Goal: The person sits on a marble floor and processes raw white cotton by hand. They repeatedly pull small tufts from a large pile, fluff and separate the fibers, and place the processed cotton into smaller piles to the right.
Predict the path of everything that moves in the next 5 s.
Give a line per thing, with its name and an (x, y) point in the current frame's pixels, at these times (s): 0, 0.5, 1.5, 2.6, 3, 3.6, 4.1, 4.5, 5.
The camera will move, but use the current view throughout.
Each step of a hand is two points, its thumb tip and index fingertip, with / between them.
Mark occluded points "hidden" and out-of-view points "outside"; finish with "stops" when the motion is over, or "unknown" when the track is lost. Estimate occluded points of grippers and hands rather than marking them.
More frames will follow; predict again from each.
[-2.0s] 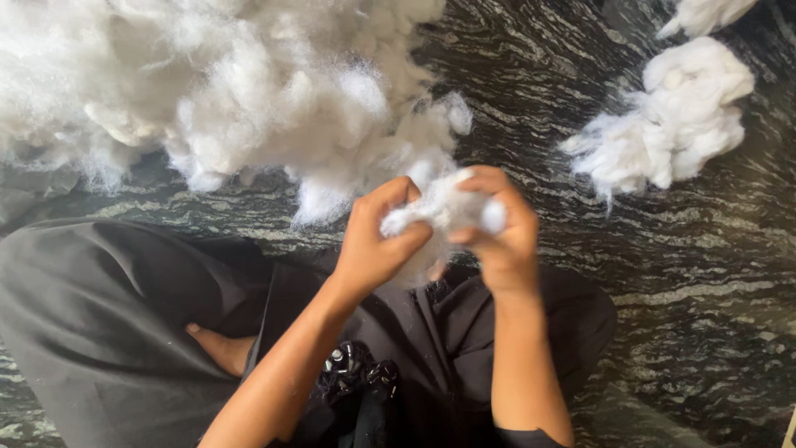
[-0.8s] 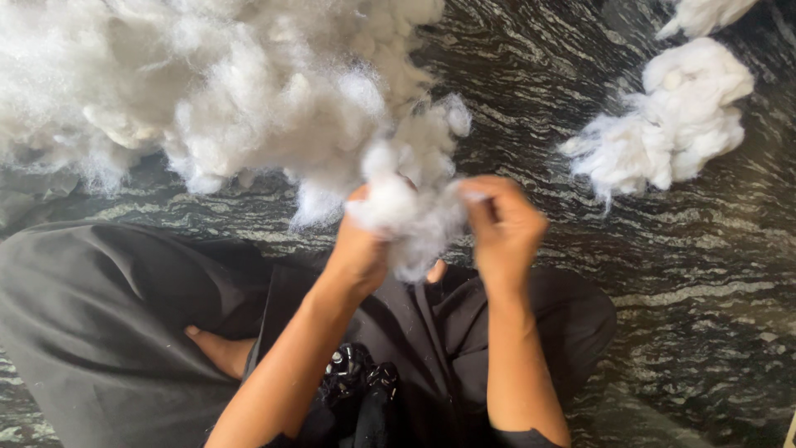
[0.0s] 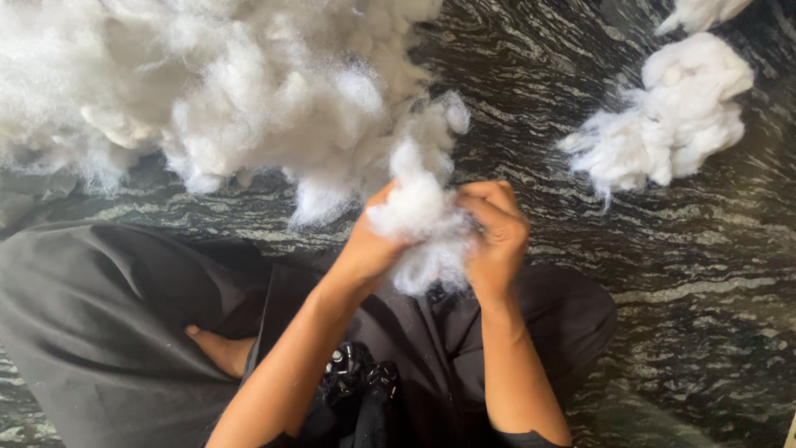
white cotton tuft: (423, 224) (414, 187) (400, 194) (462, 203) (433, 207) (444, 250) (446, 221) (452, 214) (435, 221)
left hand: (437, 224)/(437, 183) (408, 179)/(416, 165) (394, 184)/(409, 174) (382, 187)/(407, 154) (439, 229)/(400, 149) (456, 265)/(447, 236) (440, 237)/(434, 205) (439, 216)/(413, 183) (431, 217)/(425, 186)
right hand: (456, 213)/(451, 199) (465, 225)/(473, 182) (441, 224)/(443, 204) (509, 186)/(489, 175) (477, 208)/(446, 178) (525, 185)/(534, 158) (455, 220)/(457, 197) (523, 203)/(524, 175) (488, 213)/(475, 190)

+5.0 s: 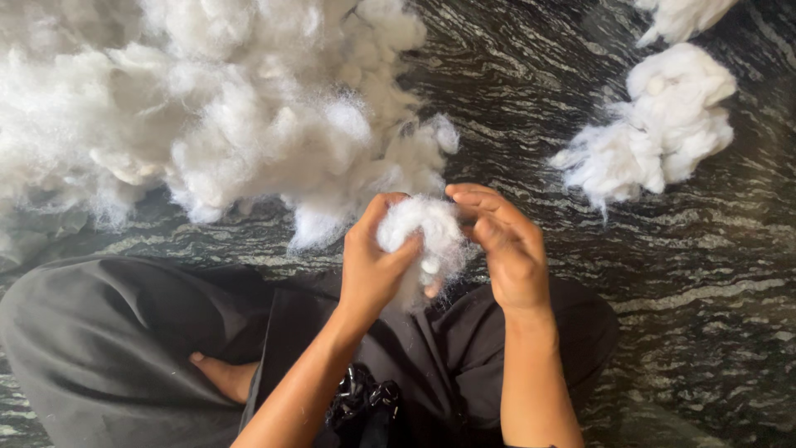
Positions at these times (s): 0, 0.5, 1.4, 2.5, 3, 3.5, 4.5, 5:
white cotton tuft: (423, 239) (408, 244) (435, 238) (412, 250) (406, 246) (424, 270) (405, 294) (486, 250)
left hand: (419, 235)/(411, 206) (406, 242)/(401, 211) (442, 248)/(419, 196) (438, 257)/(424, 219) (436, 253)/(412, 223) (451, 280)/(437, 257) (414, 282)/(400, 288) (293, 262)/(309, 255)
right hand: (471, 228)/(457, 207) (551, 191)/(550, 176) (466, 221)/(479, 197) (451, 234)/(445, 223) (486, 217)/(474, 204) (515, 183)/(511, 173) (411, 268)/(415, 277) (469, 228)/(495, 205)

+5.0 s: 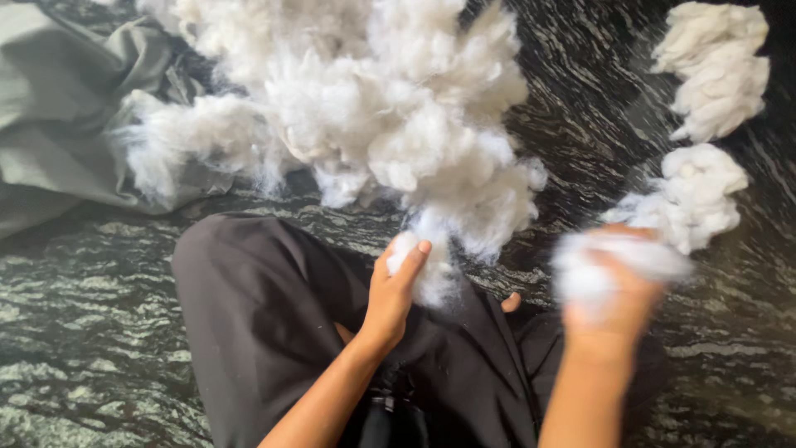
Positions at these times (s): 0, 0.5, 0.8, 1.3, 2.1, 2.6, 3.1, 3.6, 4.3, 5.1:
white cotton tuft: (603, 266) (457, 244) (522, 139) hidden hidden hidden hidden hidden hidden hidden
wispy bluish-white cotton clump: (649, 217) (649, 217) (649, 217) (649, 217) (649, 217) (649, 217) (593, 250) (566, 245) (597, 240) (523, 257)
left hand: (423, 249)/(429, 247) (398, 257)/(420, 226) (371, 230)/(380, 224) (371, 230)/(379, 226) (419, 260)/(425, 264) (500, 219)/(514, 221) (487, 225)/(492, 206) (528, 231)/(506, 201) (537, 260)/(553, 217) (484, 252)/(491, 219)
right hand: (583, 249)/(608, 235) (465, 246)/(449, 229) (473, 125)/(505, 100) (486, 206)/(495, 185) (568, 249)/(584, 241) (613, 255)/(647, 250) (564, 240)/(560, 237) (552, 248)/(568, 235) (555, 265)/(576, 218) (628, 262)/(651, 251)

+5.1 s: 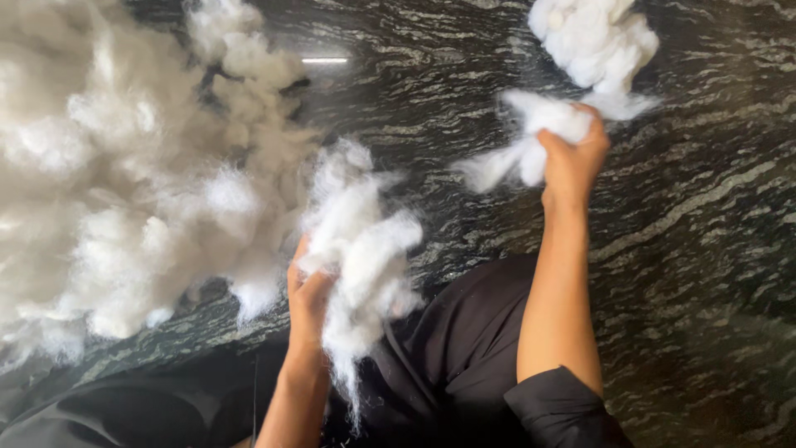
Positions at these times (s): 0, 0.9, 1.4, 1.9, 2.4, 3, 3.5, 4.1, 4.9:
wispy bluish-white cotton clump: (358, 259) (342, 248) (345, 262) (408, 261) (312, 297) (324, 296) (304, 282) (304, 305) (340, 309)
small ragged cotton piece: (537, 134) (556, 173) stops
left hand: (333, 269)/(331, 219) (359, 272)/(319, 234) (359, 275)/(341, 242) (346, 322)/(359, 324) (329, 296)/(301, 238) (354, 296)/(337, 279) (326, 301)/(288, 265) (286, 314)/(281, 283) (368, 309)/(343, 289)
right hand: (540, 131)/(561, 99) (368, 250)/(372, 239) (375, 259)/(368, 239) (468, 151)/(471, 121) (371, 282)/(351, 227) (389, 231)/(373, 239) (361, 281)/(344, 245) (427, 193)/(415, 162) (414, 177)/(399, 175)

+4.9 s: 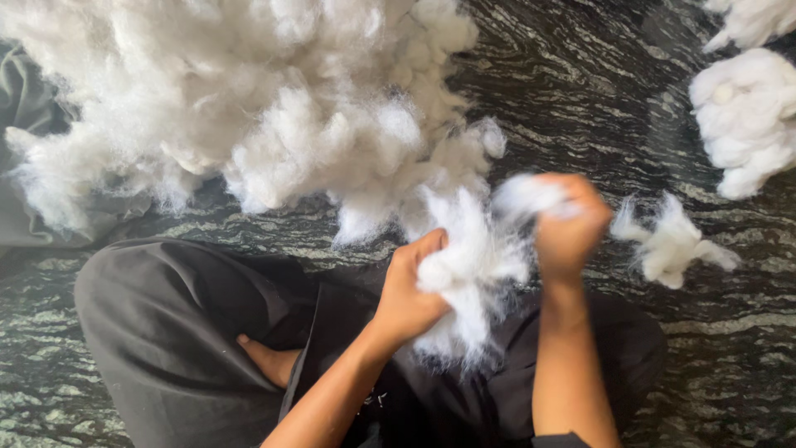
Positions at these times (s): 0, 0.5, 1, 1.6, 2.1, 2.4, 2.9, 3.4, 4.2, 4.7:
wispy bluish-white cotton clump: (470, 268) (447, 234) (489, 266) (447, 242) (490, 239) (512, 258) (455, 244) (510, 235) (500, 269) (504, 261)
left hand: (462, 284)/(448, 257) (440, 252)/(433, 230) (474, 288)/(449, 262) (438, 237)/(433, 197) (484, 236)/(491, 229) (467, 246)/(488, 260) (426, 214)/(435, 204) (429, 236)/(444, 231) (483, 257)/(481, 241) (458, 280)/(446, 261)
right hand: (548, 192)/(538, 183) (464, 258)/(459, 226) (557, 196)/(559, 180) (454, 276)/(467, 207) (478, 230)/(494, 205) (566, 194)/(577, 173) (445, 245)/(455, 211) (572, 187)/(572, 170) (488, 211)/(507, 216) (597, 171)/(601, 170)

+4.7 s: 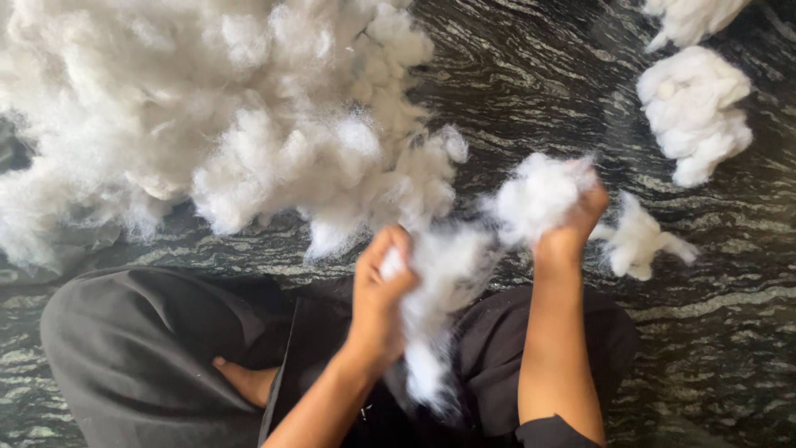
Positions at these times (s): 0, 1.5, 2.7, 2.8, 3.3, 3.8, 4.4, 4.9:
wispy bluish-white cotton clump: (466, 261) (442, 251) (477, 237) (477, 239) (440, 227) (457, 250) (394, 218) (417, 224)
left hand: (420, 284)/(407, 267) (433, 257)/(417, 216) (470, 261)/(452, 238) (470, 272)/(452, 249) (408, 226)/(397, 192) (439, 263)/(437, 240) (350, 196)/(373, 186) (372, 220)/(387, 197)
right hand: (546, 168)/(551, 167) (466, 209)/(461, 208) (487, 209)/(482, 198) (511, 196)/(506, 182) (466, 230)/(466, 209) (471, 209)/(480, 194) (403, 263)/(404, 231) (438, 268)/(435, 223)

